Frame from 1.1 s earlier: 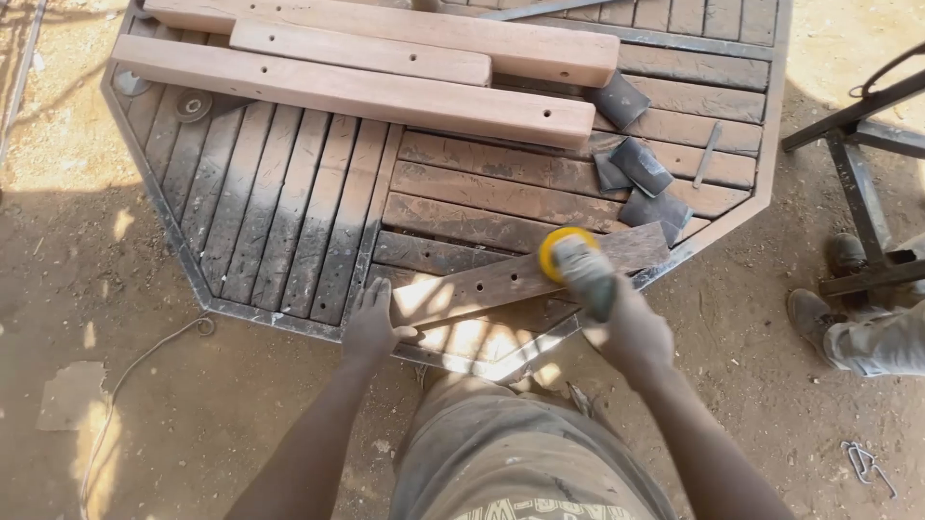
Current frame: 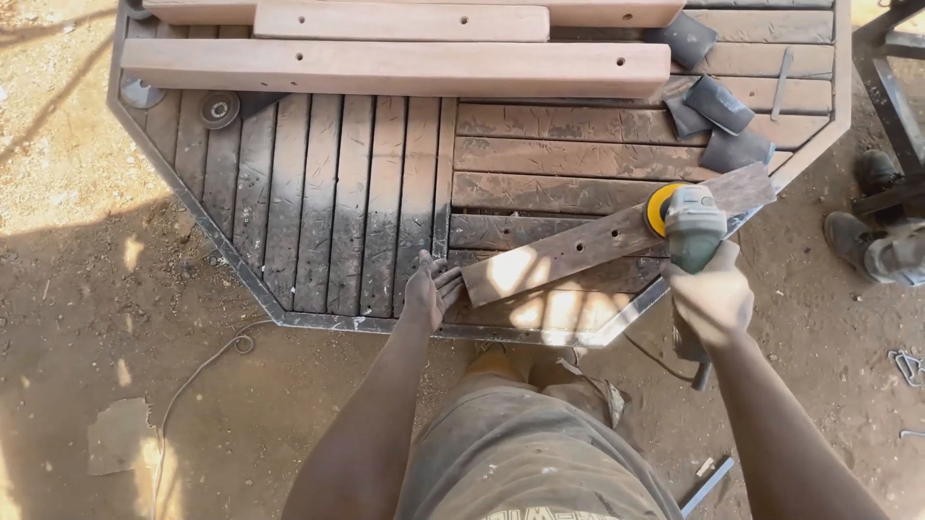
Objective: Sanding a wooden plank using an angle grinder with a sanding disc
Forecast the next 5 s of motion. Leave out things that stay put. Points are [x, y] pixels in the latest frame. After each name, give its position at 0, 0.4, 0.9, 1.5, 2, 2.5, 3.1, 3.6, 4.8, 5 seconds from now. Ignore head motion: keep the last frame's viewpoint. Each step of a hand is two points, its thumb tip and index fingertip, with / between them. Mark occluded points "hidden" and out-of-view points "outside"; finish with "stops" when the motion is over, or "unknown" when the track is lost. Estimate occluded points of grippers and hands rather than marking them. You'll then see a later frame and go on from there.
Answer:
angle grinder with yellow sanding disc: [694, 248] [540, 284] [630, 259] [526, 286] [513, 292] [512, 305] [734, 224] [864, 182] [814, 209] [905, 205]
dark-grained wooden plank with holes: [619, 234] [621, 226] [612, 229] [617, 231] [617, 231] [617, 231] [639, 222] [646, 220] [657, 211] [656, 215]
left hand: [420, 252]/[444, 263] [407, 250]/[448, 258] [407, 244]/[451, 256] [388, 259]/[441, 260] [380, 269]/[431, 269] [384, 269]/[428, 271] [539, 253]/[536, 230] [587, 270]/[575, 217] [603, 237]/[599, 216] [603, 239]/[598, 215]
right hand: [657, 269]/[707, 261] [547, 313]/[566, 276] [610, 296]/[648, 286] [514, 313]/[556, 294] [516, 330]/[541, 291] [516, 345]/[546, 316] [717, 265]/[759, 250] [835, 228]/[879, 206] [814, 256]/[837, 226] [875, 233]/[919, 217]

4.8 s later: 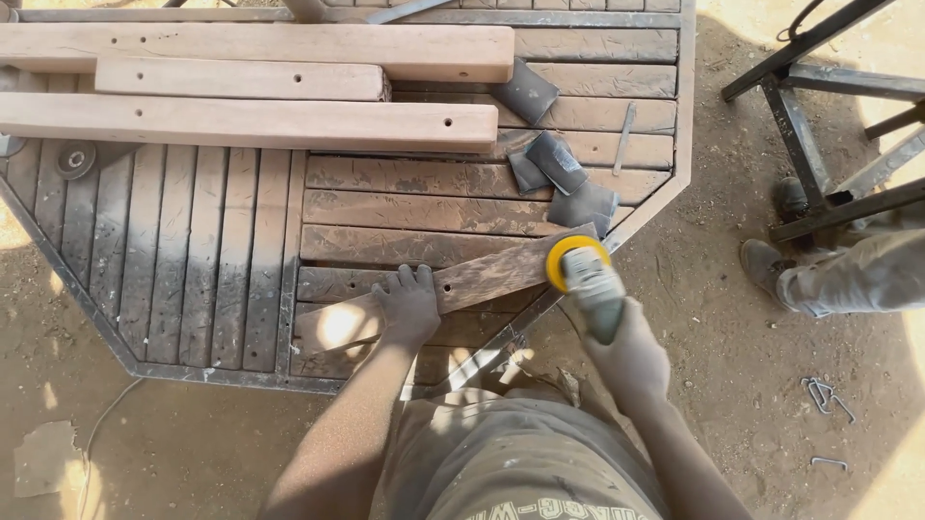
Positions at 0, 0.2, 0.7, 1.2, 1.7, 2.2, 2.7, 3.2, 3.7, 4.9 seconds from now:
angle grinder with yellow sanding disc: [594, 292] [669, 294] [509, 294] [533, 314] [404, 333] [545, 337] [349, 367] [547, 286] [611, 353] [495, 301]
dark-grained wooden plank with holes: [452, 287] [454, 290] [446, 295] [449, 293] [454, 287] [449, 292] [440, 296] [429, 295] [433, 295] [439, 291]
left hand: [426, 303]/[423, 281] [428, 303]/[424, 280] [343, 316]/[307, 295] [323, 316]/[307, 310] [256, 302]/[295, 310] [253, 295]/[304, 309] [233, 308]/[296, 311] [290, 318]/[302, 319] [428, 334]/[412, 269] [338, 348]/[321, 307]
right hand: [586, 341]/[617, 308] [639, 322]/[686, 305] [498, 337]/[532, 310] [511, 362]/[548, 336] [408, 373]/[436, 344] [510, 365]/[556, 359] [375, 417]/[388, 408] [520, 324]/[562, 317] [580, 358]/[600, 364] [470, 327]/[488, 319]

